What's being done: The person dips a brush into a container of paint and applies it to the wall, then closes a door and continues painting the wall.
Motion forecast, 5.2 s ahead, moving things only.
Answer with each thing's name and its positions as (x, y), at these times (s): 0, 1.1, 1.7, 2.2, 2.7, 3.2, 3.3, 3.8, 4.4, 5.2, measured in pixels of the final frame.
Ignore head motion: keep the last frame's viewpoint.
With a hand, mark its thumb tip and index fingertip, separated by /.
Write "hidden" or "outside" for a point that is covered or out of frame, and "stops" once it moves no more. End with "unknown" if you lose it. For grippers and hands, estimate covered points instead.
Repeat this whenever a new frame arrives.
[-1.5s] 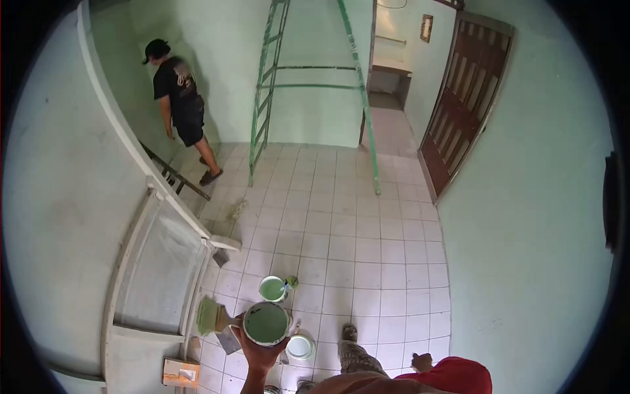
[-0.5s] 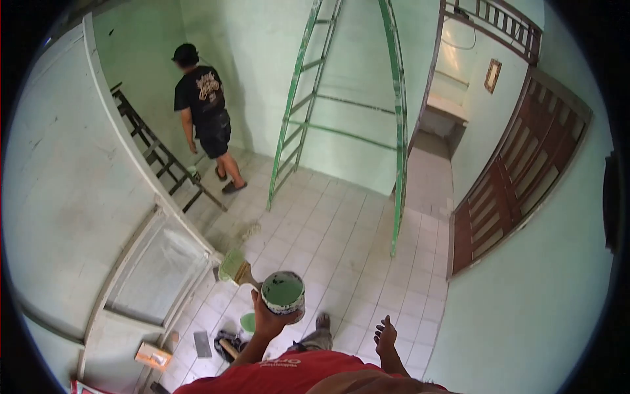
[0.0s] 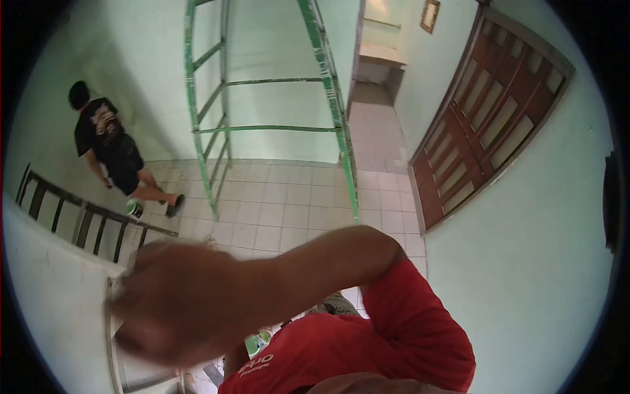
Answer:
small tub of green paint: hidden (177, 162) (181, 137) (192, 131) (187, 151) (153, 154) (146, 151) (151, 151) (155, 145) (162, 149)
wide paintbrush: hidden (143, 165) (151, 139) (160, 141) (161, 168) (125, 167) (118, 161) (119, 161) (122, 148) (132, 144)
green stepladder: (271, 103) (276, 72) (258, 39) (256, 28) (258, 34) (255, 69) (253, 72) (263, 85) (237, 109) (197, 165)
left hand: (233, 284)/(212, 283) (191, 168)/(165, 164) (196, 143)/(174, 136) (210, 133)/(189, 130) (203, 150)/(177, 154) (168, 153)/(147, 154) (160, 153)/(142, 152) (164, 154)/(143, 152) (168, 151)/(151, 144) (170, 161)/(157, 147)
right hand: (156, 345)/(154, 320) (341, 53)/(335, 58) (286, 67)/(301, 63) outside outside outside outside outside unknown

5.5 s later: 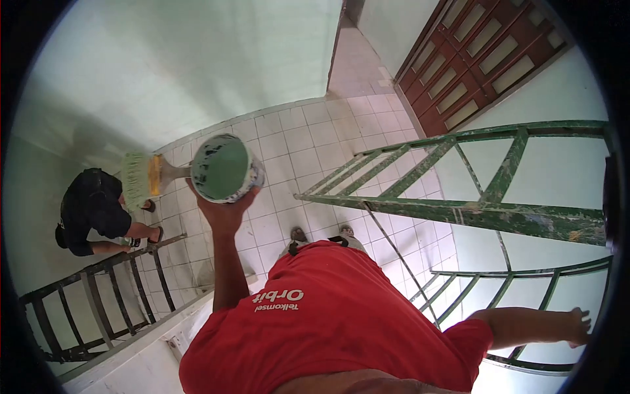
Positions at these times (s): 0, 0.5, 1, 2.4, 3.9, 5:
small tub of green paint: (223, 168) (249, 192) (216, 166) (196, 103) (228, 92) (175, 92)
wide paintbrush: (153, 175) (192, 155) (188, 125) (274, 185) (344, 104) (242, 81)
left hand: (255, 190)/(202, 164) (266, 229)/(237, 170) (220, 202)/(216, 152) (179, 121)/(207, 94) (234, 111)/(226, 85) (178, 106)/(172, 83)

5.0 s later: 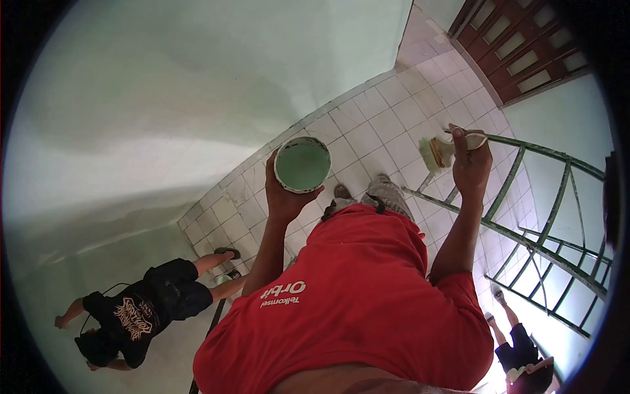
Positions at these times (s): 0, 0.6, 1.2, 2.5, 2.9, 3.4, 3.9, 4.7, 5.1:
small tub of green paint: (302, 164) (333, 121) (353, 109) (342, 123) (334, 138) (313, 159) (296, 177) (328, 146) (360, 122)
wide paintbrush: (442, 152) (406, 99) (377, 103) (357, 123) (348, 141) (317, 168) (302, 184) (348, 143) (385, 118)
left hand: (323, 187)/(283, 148) (356, 144)/(314, 97) (365, 131)/(331, 81) (354, 147)/(323, 98) (346, 158)/(316, 113) (326, 179)/(290, 141) (310, 196)/(271, 165) (340, 169)/(310, 123) (365, 145)/(348, 93)
right hand: (454, 131)/(456, 127) (446, 133)/(457, 113) (398, 123)/(393, 110) (368, 138)/(365, 131) (361, 152)/(357, 147) (332, 180)/(329, 170) (316, 191)/(316, 180) (372, 152)/(377, 145) (405, 135)/(418, 124)

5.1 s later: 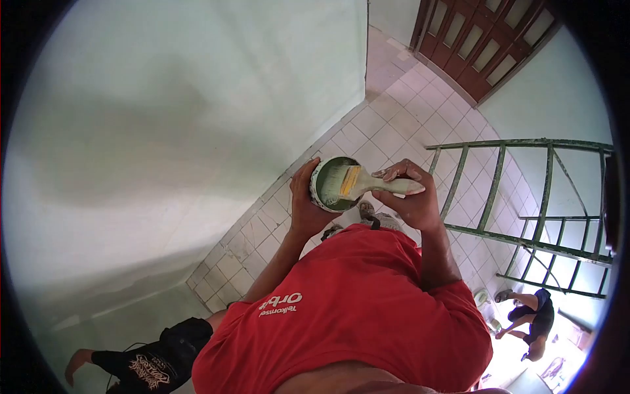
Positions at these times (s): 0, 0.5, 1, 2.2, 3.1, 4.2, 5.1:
small tub of green paint: (334, 184) (372, 141) (388, 100) (461, 37) (490, 73) (546, 78) (563, 90)
wide paintbrush: (353, 182) (398, 129) (409, 86) (477, 33) (504, 79) (550, 85) (569, 96)
left hand: (343, 204)/(317, 160) (376, 163)/(358, 114) (392, 121)/(377, 77) (460, 53)/(461, 30) (482, 84)/(494, 63) (539, 80)/(550, 71) (543, 47)/(536, 29)
right hand: (375, 194)/(385, 181) (416, 128)/(426, 125) (419, 81)/(426, 85) (480, 40)/(483, 41) (512, 86)/(514, 90) (554, 87)/(553, 90) (570, 95)/(570, 98)

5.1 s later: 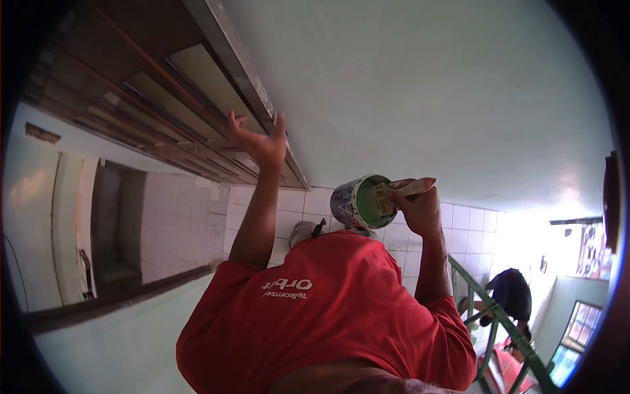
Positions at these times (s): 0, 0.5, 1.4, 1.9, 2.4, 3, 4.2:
small tub of green paint: (363, 203) (368, 206) (375, 217) (372, 206) (367, 206) (347, 205) (357, 208)
wide paintbrush: (387, 197) (390, 197) (393, 200) (385, 190) (375, 189) (351, 185) (364, 187)
brown paneled door: (162, 98) (174, 121) (132, 245) (125, 222) (123, 203) (116, 191) (150, 232)
left hand: (280, 117)/(231, 111) (265, 136)/(237, 125) (208, 304)/(196, 313) (181, 321)/(170, 328) (174, 324)/(168, 330) (220, 333)/(215, 339) (326, 246)/(277, 246)
right hand: (390, 193)/(394, 191) (393, 192)/(397, 189) (396, 195)/(396, 190) (387, 186)/(387, 183) (374, 186)/(374, 182) (351, 184)/(354, 179) (363, 188)/(365, 181)

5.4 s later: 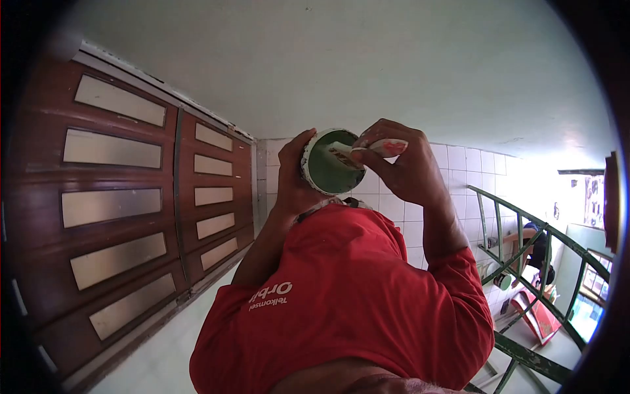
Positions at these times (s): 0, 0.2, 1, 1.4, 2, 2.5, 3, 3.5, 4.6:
small tub of green paint: (333, 164) (318, 139) (271, 120) (290, 119) (317, 119) (354, 129) (338, 136) (329, 138) (318, 140)
wide paintbrush: (346, 155) (319, 135) (276, 108) (281, 110) (344, 116) (374, 127) (352, 135) (342, 136) (333, 135)
left hand: (343, 189)/(311, 134) (334, 169)/(302, 111) (284, 146)/(258, 98) unknown
right hand: (355, 153)/(362, 145) (325, 144)/(322, 133) (297, 108)/(304, 100) (306, 111)/(316, 111) (381, 107)/(374, 119) (405, 125)/(395, 125) (363, 140)/(366, 137) (358, 137)/(356, 137) (347, 139)/(347, 138)

